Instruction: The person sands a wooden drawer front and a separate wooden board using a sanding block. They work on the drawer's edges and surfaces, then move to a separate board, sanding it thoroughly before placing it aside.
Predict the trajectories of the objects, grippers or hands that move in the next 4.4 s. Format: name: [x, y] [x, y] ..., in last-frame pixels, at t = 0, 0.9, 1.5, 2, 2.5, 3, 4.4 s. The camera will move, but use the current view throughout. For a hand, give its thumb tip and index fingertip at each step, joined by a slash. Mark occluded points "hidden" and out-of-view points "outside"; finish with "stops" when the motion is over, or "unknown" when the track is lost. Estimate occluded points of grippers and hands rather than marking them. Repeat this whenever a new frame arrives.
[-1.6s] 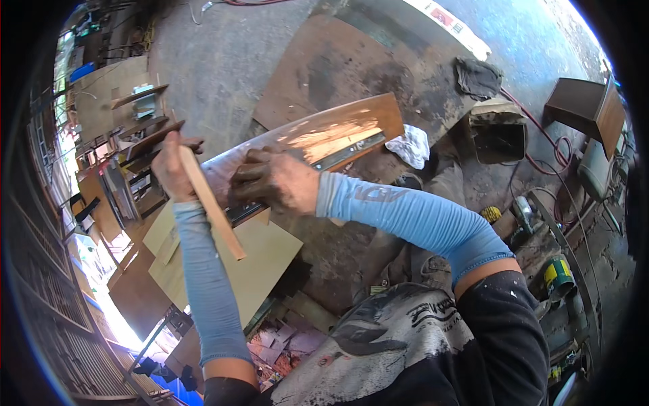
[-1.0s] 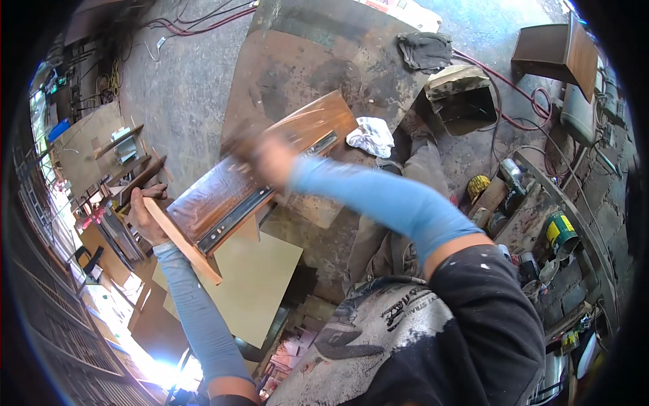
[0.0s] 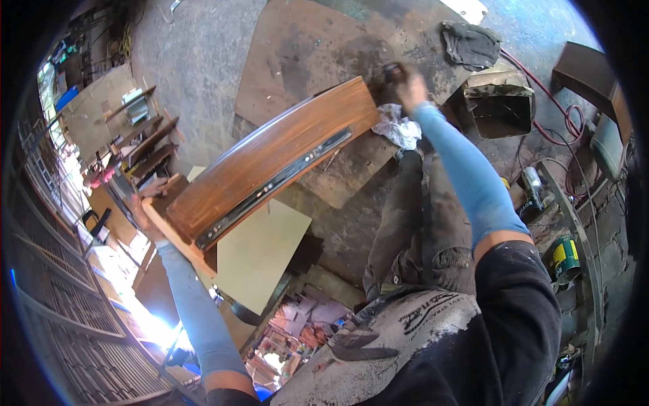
stained wooden drawer with metal slides: [266, 167] [269, 160] [270, 167] [262, 176] [277, 188] [237, 218] [288, 161]
dark stain-soaked rag: [387, 79] [160, 212] [202, 259] [155, 153] [189, 181] [434, 162] [421, 172]
left hand: [135, 198]/[160, 193] [132, 201]/[158, 188] [131, 195]/[163, 190] [143, 153]/[168, 160] [147, 147]/[174, 154] [148, 200]/[166, 182] [223, 218]/[212, 205]
right hand: [395, 75]/[394, 66] [168, 224]/[163, 204] [217, 261]/[200, 228] [182, 173]/[161, 159] [212, 199]/[186, 185] [406, 165]/[399, 135] [421, 148]/[416, 140]

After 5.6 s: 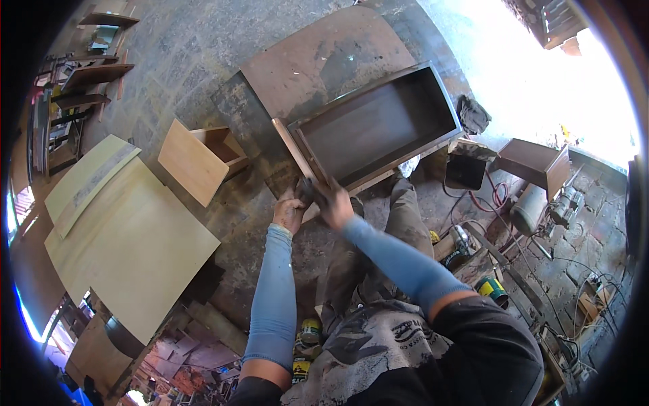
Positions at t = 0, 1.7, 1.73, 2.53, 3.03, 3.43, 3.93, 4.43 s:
stained wooden drawer with metal slides: [370, 130] [355, 140] [360, 137] [360, 144] [370, 133] [363, 136] [368, 136] [372, 129]
dark stain-soaked rag: [309, 191] [437, 69] [451, 70] hidden hidden hidden hidden hidden
grey wiping cloth: [473, 115] [473, 115] [473, 115] [475, 119] [411, 98] [376, 100] [381, 100] [338, 160]
left hand: [299, 202]/[299, 177] [264, 139]/[265, 157] [263, 139]/[264, 158] [258, 159]/[245, 150] [276, 125]/[283, 143] [272, 130]/[282, 144] [278, 127]/[280, 139] [277, 120]/[284, 138]
right hand: [317, 192]/[313, 178] [433, 78]/[430, 67] [447, 86]/[448, 73] [478, 128]/[477, 113] [425, 98]/[427, 88] [375, 119]/[372, 113] [381, 122]/[381, 120] [347, 156]/[345, 156]

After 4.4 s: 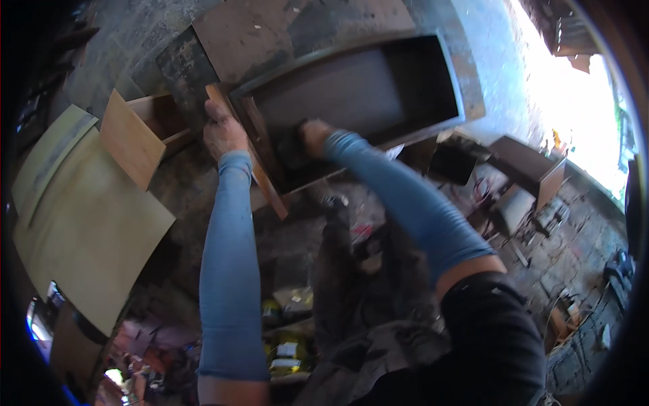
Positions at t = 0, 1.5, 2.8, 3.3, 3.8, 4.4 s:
stained wooden drawer with metal slides: [340, 107] [340, 116] [350, 123] [341, 131] [346, 118] [327, 96]
grey wiping cloth: [294, 142] [365, 58] [461, 66] [451, 92] [377, 150] [443, 153]
left hand: [209, 94]/[223, 116] [202, 121]/[219, 126] [215, 121]/[216, 130] [202, 108]/[207, 126] [211, 89]/[211, 105] [193, 82]/[195, 94]
right hand: [305, 138]/[303, 137] [365, 68]/[342, 46] [461, 72]/[457, 73] [449, 91]/[455, 74] [389, 160]/[394, 136] [440, 156]/[453, 151]

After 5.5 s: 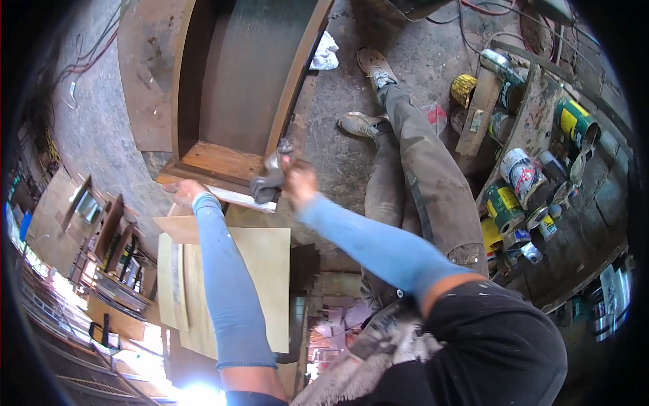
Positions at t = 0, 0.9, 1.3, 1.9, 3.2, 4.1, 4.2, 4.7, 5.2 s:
stained wooden drawer with metal slides: [241, 86] [255, 93] [261, 72] [222, 90] [122, 167] [139, 138] [134, 130] stops
grey wiping cloth: [271, 178] [283, 215] [180, 171] [172, 174] [102, 109] [171, 218] [134, 209] [93, 187] [141, 48]
left hand: [169, 187]/[173, 192] [166, 186]/[182, 178] [168, 180]/[176, 158] [192, 228]/[206, 207] [159, 222]/[148, 230] [177, 188]/[170, 191] [180, 187]/[175, 184] [185, 185]/[172, 188] [113, 216]/[128, 198]
right hand: [287, 163]/[284, 163] [294, 217]/[279, 201] [183, 178]/[180, 167] [193, 196]/[164, 182] [126, 116]/[105, 133] [149, 203]/[139, 226] [141, 203]/[132, 226] [118, 195]/[104, 200] [186, 83]/[147, 87]

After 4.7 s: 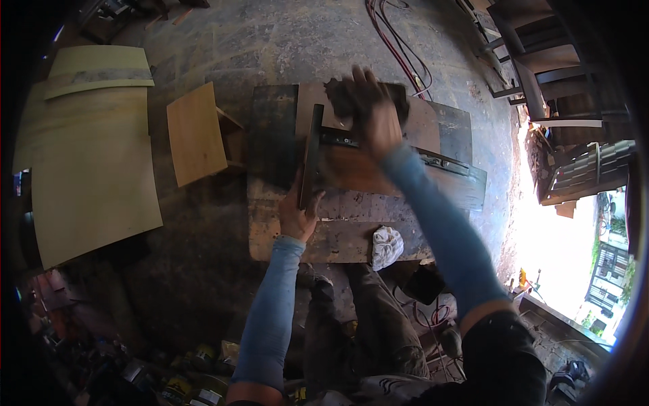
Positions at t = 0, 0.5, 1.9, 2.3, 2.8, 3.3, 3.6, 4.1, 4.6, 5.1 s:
stained wooden drawer with metal slides: [383, 167] [388, 167] [385, 182] [384, 185] [380, 170] [381, 166] [393, 170] [373, 174] [374, 165] [393, 178]
grey wiping cloth: [365, 101] [435, 191] [485, 175] [478, 183] [471, 175] [434, 168] [502, 171] [342, 124] [406, 149] [509, 211]
left hand: [321, 198]/[305, 170] [316, 103]/[299, 103] [290, 104]/[272, 112] [290, 103]/[271, 111] [297, 104]/[287, 113] [302, 101]/[293, 112] [302, 101]/[297, 108] [300, 104]/[294, 115] [296, 104]/[288, 114] [323, 127]/[296, 135]
right hand: [339, 127]/[337, 99] [401, 213]/[406, 181] [486, 169]/[487, 153] [478, 186]/[477, 169] [458, 177]/[456, 162] [426, 174]/[420, 160] [487, 170]/[484, 162] [336, 125]/[333, 124] [404, 160]/[400, 149] [509, 203]/[510, 198]

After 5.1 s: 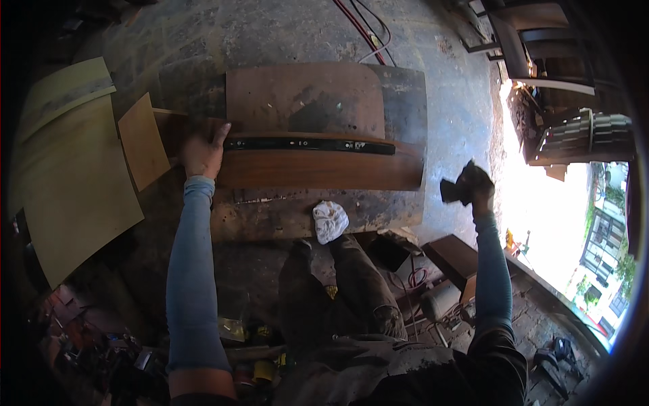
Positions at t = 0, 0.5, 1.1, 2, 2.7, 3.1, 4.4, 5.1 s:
stained wooden drawer with metal slides: [309, 160] [319, 206] [307, 215] [309, 214] [318, 213] [311, 209] [307, 210] [314, 202]
grey wiping cloth: [463, 185] [262, 220] [326, 196] [233, 229] [254, 182] [403, 234] [322, 217] [465, 249]
left hand: [225, 128]/[210, 136] [249, 265]/[239, 251] [240, 263]/[247, 258] [245, 262]/[241, 251] [251, 265]/[246, 252] [245, 262]/[239, 252] [234, 260]/[222, 248] [216, 216]/[213, 196]
right hand: [462, 176]/[465, 170] [272, 234]/[273, 208] [330, 202]/[339, 190] [225, 253]/[231, 223] [261, 235]/[261, 205] [364, 251]/[365, 238] [327, 250]/[318, 225] [451, 252]/[461, 242]

